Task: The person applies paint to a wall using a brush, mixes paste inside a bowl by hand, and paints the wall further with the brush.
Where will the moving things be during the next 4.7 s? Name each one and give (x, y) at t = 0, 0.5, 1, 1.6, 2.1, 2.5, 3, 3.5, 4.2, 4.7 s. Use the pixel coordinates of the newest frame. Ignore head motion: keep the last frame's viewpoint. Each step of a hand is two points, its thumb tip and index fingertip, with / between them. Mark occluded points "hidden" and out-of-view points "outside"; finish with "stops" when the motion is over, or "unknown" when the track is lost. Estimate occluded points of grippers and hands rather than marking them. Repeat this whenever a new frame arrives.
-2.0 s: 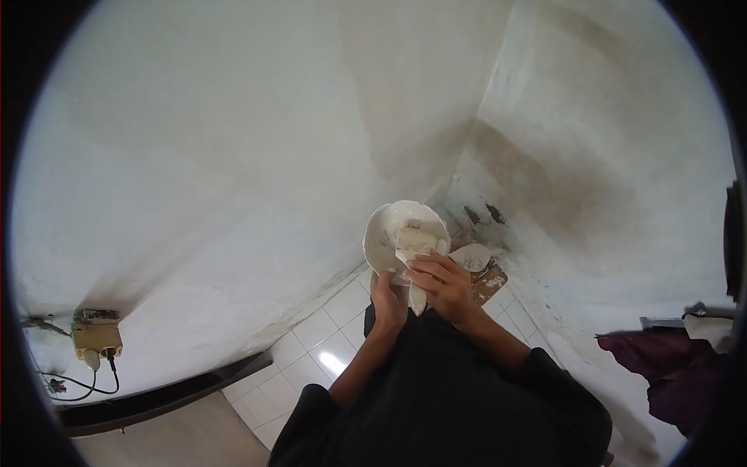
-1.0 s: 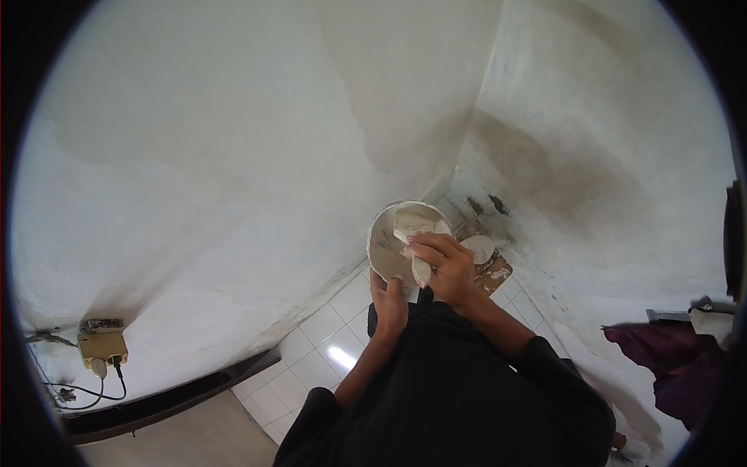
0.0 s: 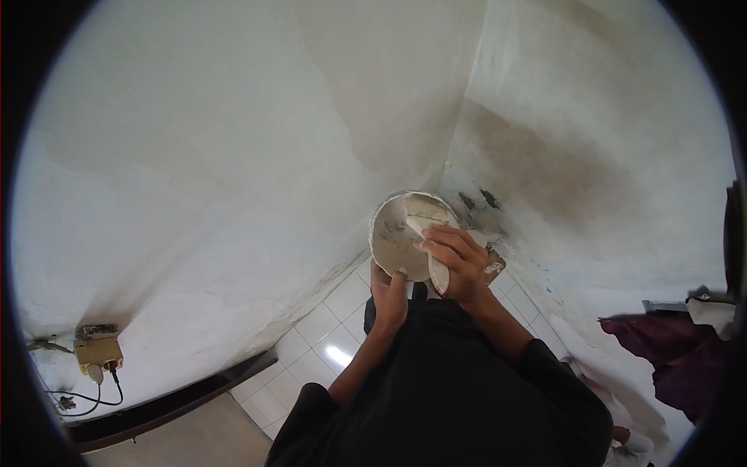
round white paint bowl: (412, 236) (416, 227) (412, 225) (391, 233) (376, 256) (375, 283) (368, 292) (367, 291) (368, 299) (371, 288)
paint-covered flat brush: (432, 236) (439, 239) (443, 218) (440, 216) (417, 192) (409, 210) (413, 201) (431, 158) (423, 217) (415, 179)
left hand: (402, 269)/(390, 249) (401, 260)/(392, 241) (402, 256)/(393, 242) (381, 254)/(378, 247) (368, 272)/(364, 267) (367, 296)/(364, 289) (360, 306)/(356, 299) (360, 306)/(354, 298) (362, 312)/(356, 305) (364, 302)/(356, 293)
right hand: (426, 257)/(424, 244) (438, 250)/(442, 240) (439, 222)/(443, 213) (447, 214)/(446, 212) (423, 194)/(422, 192) (414, 209)/(413, 209) (415, 199)/(416, 199) (443, 166)/(444, 161) (424, 214)/(425, 214) (417, 180)/(418, 180)

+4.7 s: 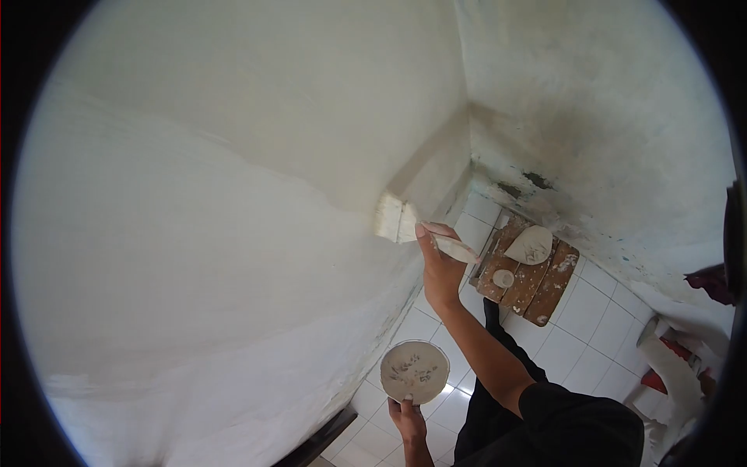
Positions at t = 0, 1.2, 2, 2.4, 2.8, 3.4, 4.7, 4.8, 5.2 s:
paint-covered flat brush: (419, 228) (378, 203) (447, 246) (437, 243) (441, 248) (447, 248) (419, 205) (421, 199) (447, 232)
right hand: (421, 231)/(423, 226) (406, 211)/(406, 202) (448, 244)/(449, 244) (445, 246)/(443, 241) (445, 247)/(446, 246) (450, 245)/(451, 245) (441, 208)/(441, 201) (444, 205)/(443, 195) (454, 231)/(452, 228)

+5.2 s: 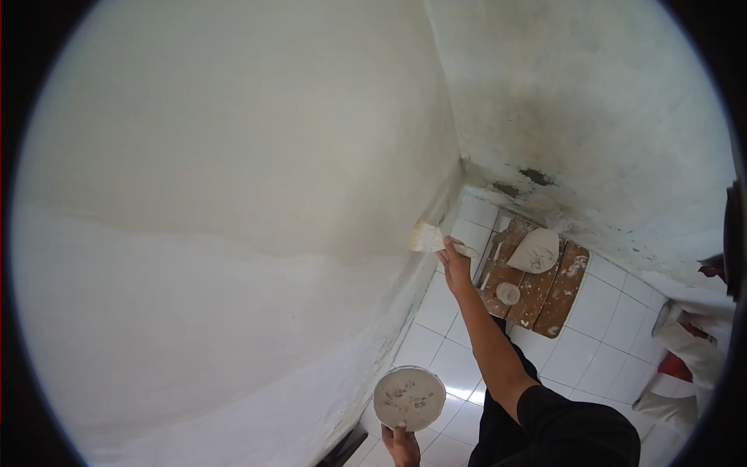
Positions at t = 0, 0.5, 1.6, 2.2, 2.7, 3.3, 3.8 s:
round white paint bowl: (410, 398) (415, 390) (408, 396) (405, 399) (386, 393) (371, 388) (359, 374)
paint-covered flat brush: (440, 242) (443, 238) (440, 264) (436, 276) (493, 385) outside (335, 425)
left hand: (400, 421)/(390, 410) (405, 410)/(397, 401) (402, 418)/(390, 409) (396, 423)/(388, 408) (390, 433)/(364, 401) (375, 434)/(347, 406) (369, 425)/(337, 395)
right hand: (447, 240)/(446, 237) (451, 236)/(451, 234) (446, 262)/(446, 260) (444, 272)/(441, 269) (501, 389)/(509, 372) outside (351, 434)/(330, 422)

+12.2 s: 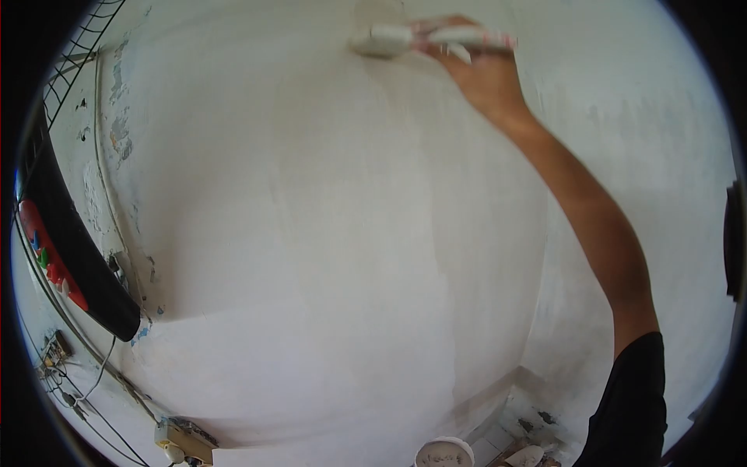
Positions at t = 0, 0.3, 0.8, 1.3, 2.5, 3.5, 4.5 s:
round white paint bowl: (445, 458) (443, 459) (433, 433) (440, 429) stops
paint-covered flat brush: (424, 40) (447, 255) (479, 389) (459, 409) (443, 425) (480, 378) (433, 80)
left hand: outside/(425, 466) (423, 466)/(421, 462) (423, 451)/(412, 445) (425, 445)/(414, 438) (420, 445)/(412, 438) stops
right hand: (415, 68)/(418, 58) (445, 274)/(455, 263) (476, 396)/(478, 388) (460, 416)/(459, 408) (448, 436)/(442, 426) (496, 366)/(493, 366) (435, 68)/(436, 62)

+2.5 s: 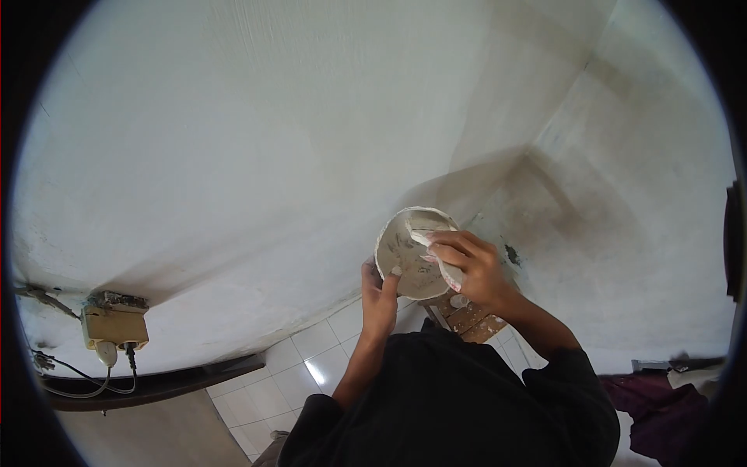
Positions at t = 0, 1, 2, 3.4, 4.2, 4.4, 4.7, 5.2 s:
round white paint bowl: (418, 252) (421, 251) (422, 257) (432, 268) (437, 276) (443, 278) (448, 279) (432, 279)
paint-covered flat brush: (434, 249) (497, 192) hidden hidden hidden (587, 10) hidden hidden
left hand: (396, 270)/(384, 255) (396, 269)/(387, 256) (395, 273)/(386, 258) (407, 277)/(399, 267) (414, 286)/(402, 273) (418, 288)/(407, 273) (424, 289)/(412, 274) (407, 291)/(397, 276)
right hand: (437, 266)/(434, 251) (524, 182)/(516, 179) unknown

